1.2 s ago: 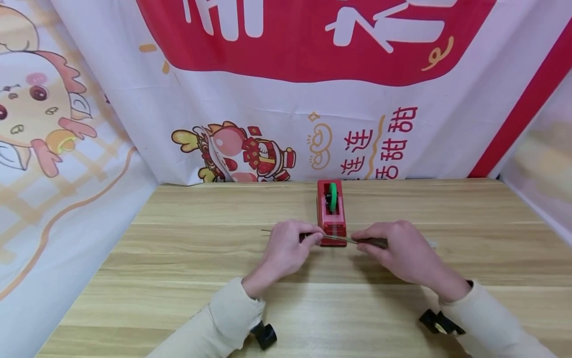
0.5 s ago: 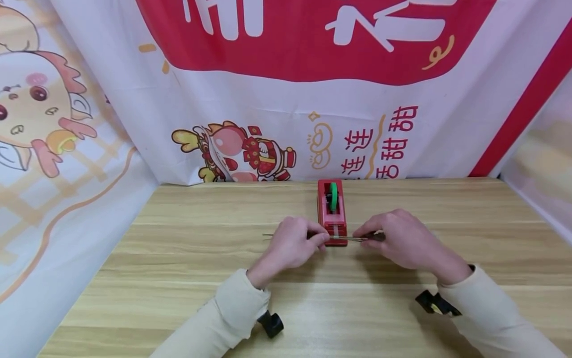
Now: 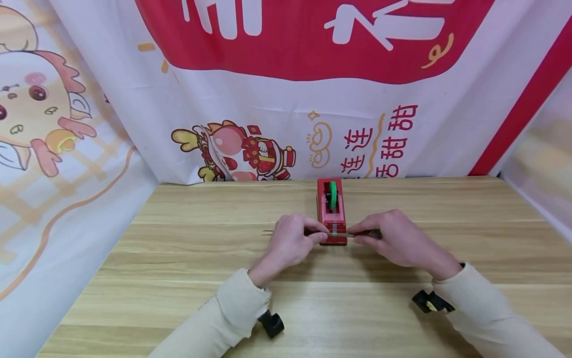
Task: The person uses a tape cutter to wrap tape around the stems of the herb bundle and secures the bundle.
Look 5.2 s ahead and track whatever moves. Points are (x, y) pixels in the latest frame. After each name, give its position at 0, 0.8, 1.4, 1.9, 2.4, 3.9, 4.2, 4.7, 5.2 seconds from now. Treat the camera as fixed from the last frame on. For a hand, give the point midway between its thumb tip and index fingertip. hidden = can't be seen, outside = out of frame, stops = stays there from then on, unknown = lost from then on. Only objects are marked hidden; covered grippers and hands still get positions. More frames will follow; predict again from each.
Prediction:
left hand: (324, 234) (323, 233) (323, 231) (323, 231) (322, 233) (329, 219) stops

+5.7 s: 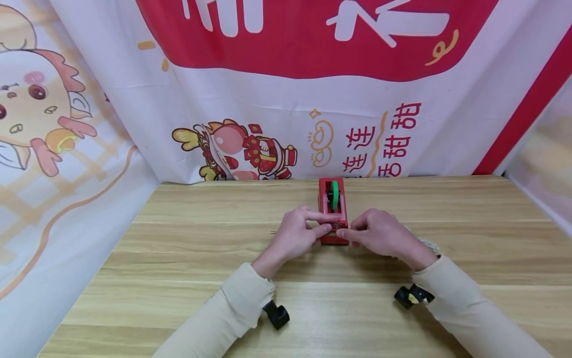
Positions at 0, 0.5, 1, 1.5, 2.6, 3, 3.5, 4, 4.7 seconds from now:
grey-green herb bundle with thin stems: (355, 233) (355, 233) (354, 230) (355, 221) (360, 225) (361, 228) (361, 227) (358, 220) (362, 237)
left hand: (332, 221) (329, 221) (328, 221) (325, 220) (331, 221) (334, 223) (332, 223) (323, 218) (311, 241)
right hand: (341, 239) (339, 241) (340, 236) (341, 224) (338, 230) (338, 233) (336, 229) (355, 226) (380, 241)

